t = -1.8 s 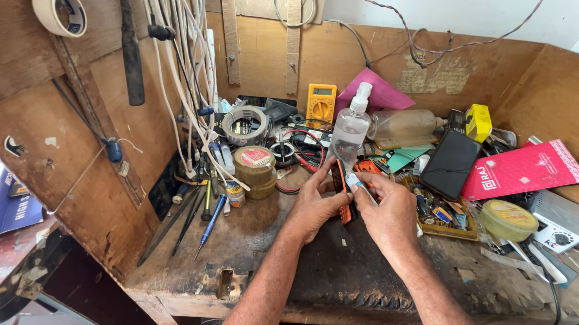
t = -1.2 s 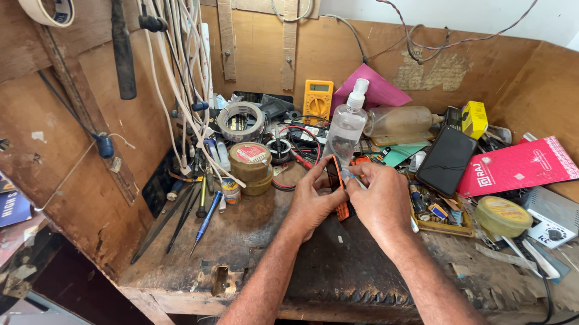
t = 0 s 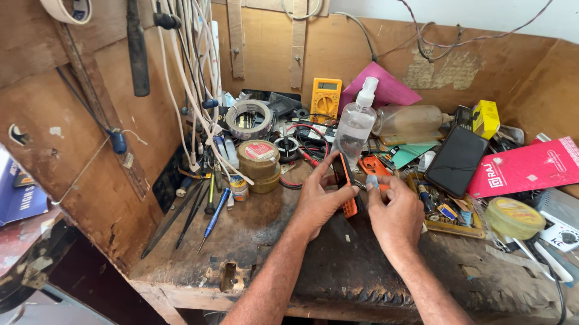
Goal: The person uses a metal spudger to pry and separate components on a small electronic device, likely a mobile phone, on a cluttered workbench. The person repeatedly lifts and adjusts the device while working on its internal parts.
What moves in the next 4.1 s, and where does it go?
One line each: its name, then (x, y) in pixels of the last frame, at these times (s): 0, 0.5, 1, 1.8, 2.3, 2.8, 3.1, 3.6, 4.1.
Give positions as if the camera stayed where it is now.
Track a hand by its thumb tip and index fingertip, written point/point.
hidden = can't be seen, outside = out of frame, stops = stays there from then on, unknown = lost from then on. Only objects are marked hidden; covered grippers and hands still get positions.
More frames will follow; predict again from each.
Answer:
orange phone front housing: (346, 185) (351, 175) (357, 181) (354, 186) (346, 177) (348, 172) (359, 172) (400, 171) (403, 180)
phone body with screen and circuit board: (351, 185) (349, 178) (352, 183) (357, 187) (356, 197) (345, 206) stops
flat blue and white pry tool: (373, 185) hidden hidden (371, 204) (379, 206) (389, 208) stops
left hand: (355, 191)/(337, 152) (350, 178)/(329, 141) (352, 178)/(331, 145) (349, 181)/(334, 155) (339, 172)/(315, 145) (346, 173)/(316, 143) (351, 175)/(324, 144) (328, 162)/(312, 147) (320, 162)/(311, 152)
right hand: (371, 188)/(377, 183) (360, 186)/(358, 174) (362, 190)/(352, 179) (371, 188)/(363, 194) (370, 188)/(361, 198) (361, 190)/(364, 189) (360, 197)/(361, 186) (409, 184)/(406, 180) (420, 189)/(423, 180)

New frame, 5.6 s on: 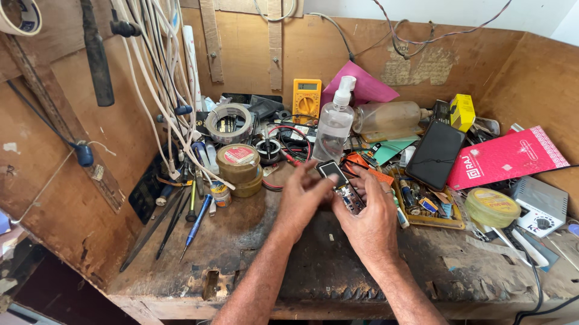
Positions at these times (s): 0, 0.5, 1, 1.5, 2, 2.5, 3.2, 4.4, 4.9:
phone body with screen and circuit board: (342, 186) (313, 181) (309, 178) (306, 178) (304, 181) (304, 182) (307, 182) (311, 178) (313, 179)
thin metal spudger: (342, 183) (342, 183) (342, 183) (342, 183) (337, 186) (344, 179) (356, 173) (362, 173) (347, 180)
left hand: (331, 181)/(315, 164) (308, 170)/(292, 161) (313, 175)/(300, 163) (312, 172)/(290, 155) (323, 176)/(297, 158) (321, 176)/(299, 164) (297, 159)/(318, 160) (320, 185)/(304, 159) (317, 184)/(308, 167)
right hand: (335, 197)/(354, 168) (355, 190)/(367, 184) (340, 204)/(352, 202) (345, 187)/(353, 179) (343, 191)/(349, 184) (345, 181)/(344, 171) (364, 172)/(365, 170) (363, 179)/(367, 164) (344, 185)/(351, 173)

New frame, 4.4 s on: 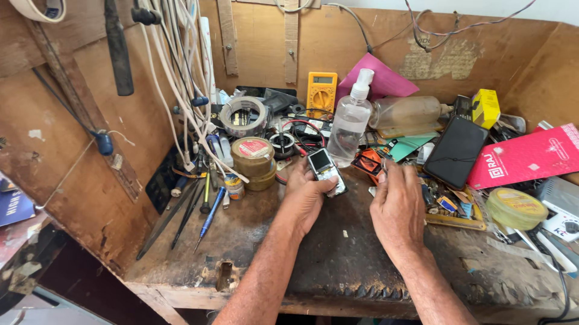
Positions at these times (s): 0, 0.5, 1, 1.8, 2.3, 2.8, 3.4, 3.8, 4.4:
thin metal spudger: (384, 168) (366, 174) (357, 181) (353, 187) stops
left hand: (335, 180)/(319, 153) (332, 179)/(323, 161) (331, 176)/(318, 156) stops
right hand: (381, 175)/(386, 160) (361, 180)/(368, 169) (358, 181)/(363, 177) (348, 189)/(357, 187) (346, 194)/(353, 189) (345, 194)/(353, 189) (347, 191)/(355, 188) stops

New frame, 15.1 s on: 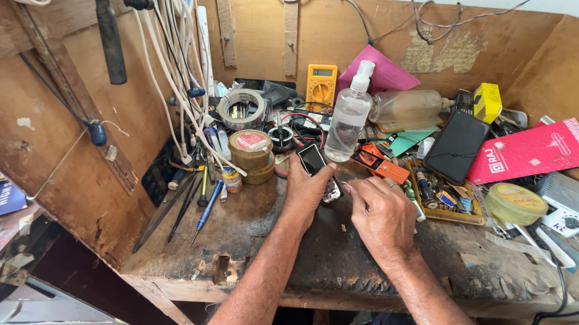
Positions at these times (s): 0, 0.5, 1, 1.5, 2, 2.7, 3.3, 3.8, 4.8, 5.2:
left hand: (334, 166)/(315, 151) (333, 166)/(315, 152) (333, 165)/(313, 149) (332, 165)/(313, 148) (333, 165)/(317, 148) (328, 163)/(315, 145) (326, 163)/(312, 137) (321, 160)/(322, 137) (322, 154)/(335, 150) (321, 154)/(336, 153)
right hand: (353, 189)/(353, 184) (349, 189)/(351, 186) (350, 188)/(352, 185) (350, 189)/(352, 186) (352, 184)/(355, 178) (353, 179)/(357, 172) (350, 185)/(354, 180) (351, 188)/(350, 183) stops

